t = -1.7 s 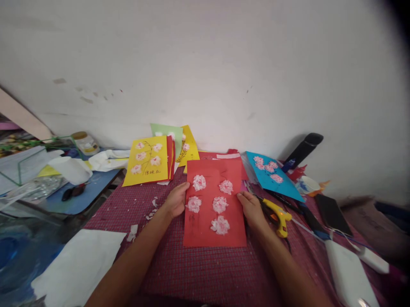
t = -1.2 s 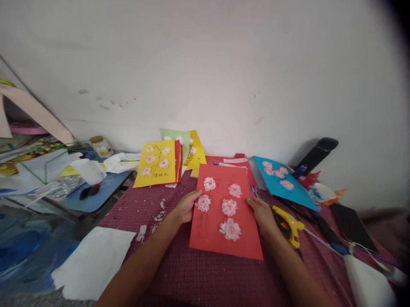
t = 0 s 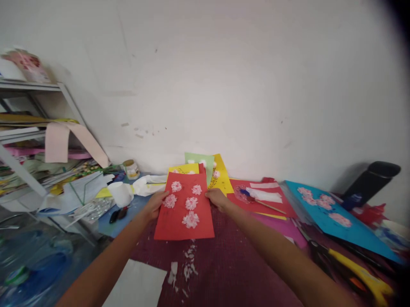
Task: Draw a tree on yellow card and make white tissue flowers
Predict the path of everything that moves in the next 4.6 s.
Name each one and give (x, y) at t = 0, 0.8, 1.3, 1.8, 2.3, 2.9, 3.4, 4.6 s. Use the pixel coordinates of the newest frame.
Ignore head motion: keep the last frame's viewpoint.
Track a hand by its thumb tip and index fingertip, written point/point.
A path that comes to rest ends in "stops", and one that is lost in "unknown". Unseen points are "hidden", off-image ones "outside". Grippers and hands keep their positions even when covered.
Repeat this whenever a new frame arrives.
red card with tissue flowers: (185, 204) (183, 187) stops
left hand: (173, 194)/(178, 193) (166, 188)/(162, 181) (222, 228)/(225, 217) unknown
right hand: (205, 198)/(205, 198) (230, 229)/(228, 236) (274, 263)/(265, 262) (281, 270)/(271, 266) (279, 271)/(271, 271) stops

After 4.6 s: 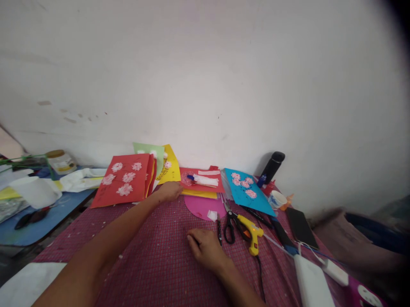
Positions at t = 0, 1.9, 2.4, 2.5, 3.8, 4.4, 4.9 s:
plain yellow card: hidden hidden (198, 190) (198, 190) (195, 218) (187, 214) (181, 210)
plain red sheet: hidden hidden (199, 177) (198, 177) hidden hidden (183, 178)
right hand: (191, 238)/(186, 240) (190, 238)/(186, 240) (194, 234)/(189, 224) (194, 234)/(189, 225) (203, 232)/(200, 225) (203, 215)/(202, 213) (205, 216)/(207, 203)

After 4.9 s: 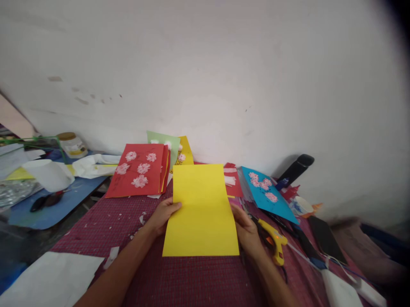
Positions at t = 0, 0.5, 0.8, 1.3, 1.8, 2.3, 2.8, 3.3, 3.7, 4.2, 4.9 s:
plain yellow card: (201, 209) (205, 213) (208, 206) (206, 211) (203, 211) (206, 225) (206, 231) (198, 267) (197, 268) (202, 268) (204, 266)
left hand: (184, 205)/(186, 201) (185, 216)/(190, 206) (176, 197)/(190, 194) (188, 210)/(191, 202) (186, 206)/(188, 202) (189, 212)/(192, 207) (184, 203)/(188, 201) (191, 216)/(192, 212) (188, 217)/(190, 209) (186, 216)/(189, 213) (185, 213)/(187, 200)
right hand: (231, 220)/(230, 205) (229, 227)/(227, 223) (230, 217)/(227, 213) (231, 217)/(231, 204) (232, 216)/(227, 221) (235, 218)/(230, 208) (234, 217)/(226, 212) (228, 217)/(226, 214) (227, 224)/(225, 207) (230, 221)/(231, 205) (278, 230)/(272, 220)

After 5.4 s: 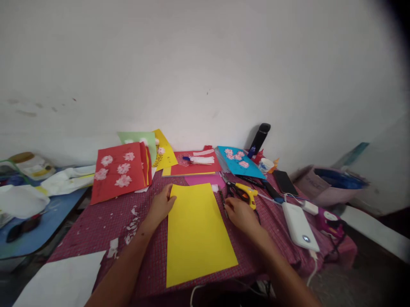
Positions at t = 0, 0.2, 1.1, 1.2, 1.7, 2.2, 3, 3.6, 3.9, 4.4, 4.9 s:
black pen: (222, 200) (222, 199) (203, 196) (203, 197) (197, 199) (195, 198) (198, 198) stops
left hand: (174, 196)/(173, 185) (171, 196)/(170, 184) (176, 202)/(180, 199) (176, 202)/(180, 198) (193, 210)/(191, 214) stops
right hand: (228, 206)/(227, 207) (225, 204)/(225, 201) (204, 197)/(202, 197) (203, 197)/(203, 199) (199, 200)/(199, 202) (206, 194)/(205, 196) (202, 196)/(200, 205) (197, 200)/(197, 208) (197, 199)/(198, 208) (198, 203)/(197, 202) (199, 200)/(198, 206)

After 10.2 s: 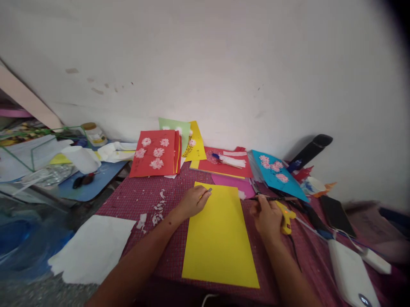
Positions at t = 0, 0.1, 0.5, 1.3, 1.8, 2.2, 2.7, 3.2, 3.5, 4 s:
black pen: (266, 198) (264, 199) (254, 201) (243, 204) (239, 200) stops
left hand: (209, 193)/(206, 199) (205, 190)/(204, 196) (200, 185)/(199, 192) (201, 189)/(196, 196) (201, 188)/(197, 195) (201, 188)/(197, 195) (201, 189)/(198, 196) (206, 193)/(204, 198) stops

